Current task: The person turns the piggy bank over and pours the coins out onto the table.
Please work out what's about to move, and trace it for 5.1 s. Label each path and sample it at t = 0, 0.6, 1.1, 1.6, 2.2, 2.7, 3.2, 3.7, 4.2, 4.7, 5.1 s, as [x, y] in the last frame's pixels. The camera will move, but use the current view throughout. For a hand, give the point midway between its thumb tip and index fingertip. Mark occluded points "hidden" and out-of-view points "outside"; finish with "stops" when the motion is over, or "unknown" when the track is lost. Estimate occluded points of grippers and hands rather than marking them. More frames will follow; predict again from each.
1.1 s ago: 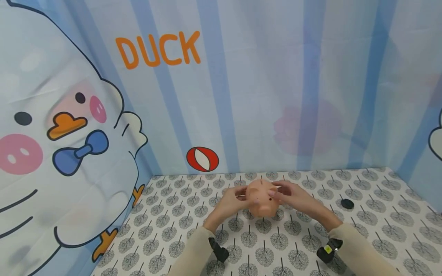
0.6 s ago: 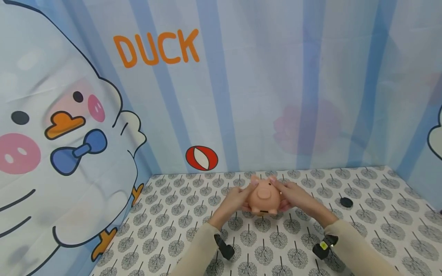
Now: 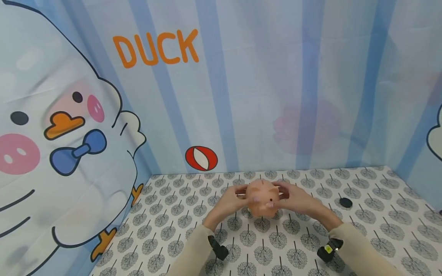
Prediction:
pink piggy bank: [262, 198] [261, 195] [261, 193] stops

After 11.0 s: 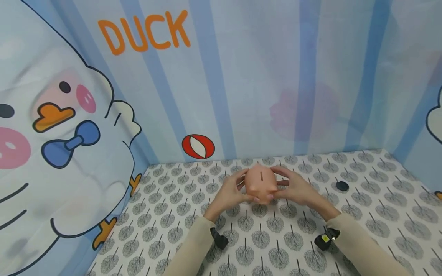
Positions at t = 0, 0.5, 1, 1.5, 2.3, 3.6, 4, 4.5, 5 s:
right hand: [264, 179] [263, 176] [264, 176] [265, 173] [267, 172] [265, 176] [264, 177] [264, 167] [264, 173]

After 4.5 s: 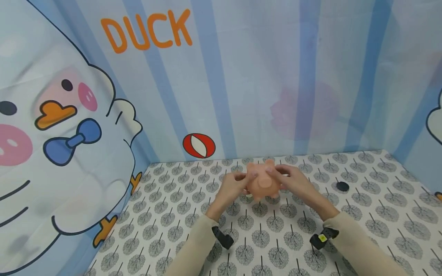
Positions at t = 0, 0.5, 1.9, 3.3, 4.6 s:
right hand: [265, 167] [264, 172] [264, 178] [262, 173] [263, 174]

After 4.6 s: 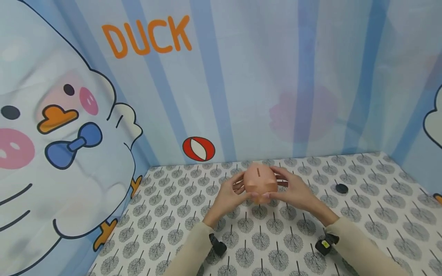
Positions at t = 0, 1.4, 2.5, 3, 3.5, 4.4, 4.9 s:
pink piggy bank: [260, 182] [262, 187] [263, 191] [263, 192] [261, 184] stops

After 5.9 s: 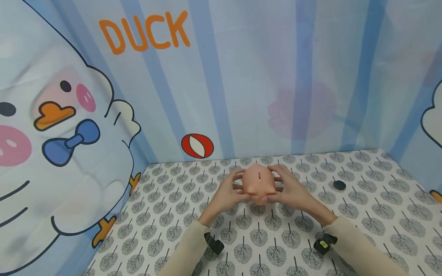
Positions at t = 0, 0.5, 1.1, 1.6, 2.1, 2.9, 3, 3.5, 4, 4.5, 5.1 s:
pink piggy bank: [259, 183] [260, 185] [260, 185] [259, 181] [260, 183] [259, 179] [259, 179] [258, 179] [260, 180] [262, 180] [274, 176]
left hand: [248, 178] [251, 177] [251, 174] [248, 169] [250, 173] [248, 170] [248, 170] [247, 170] [251, 172] [253, 173] [265, 169]
right hand: [260, 178] [261, 175] [261, 173] [261, 168] [260, 171] [262, 170] [262, 170] [261, 170] [263, 173] [265, 172] [276, 169]

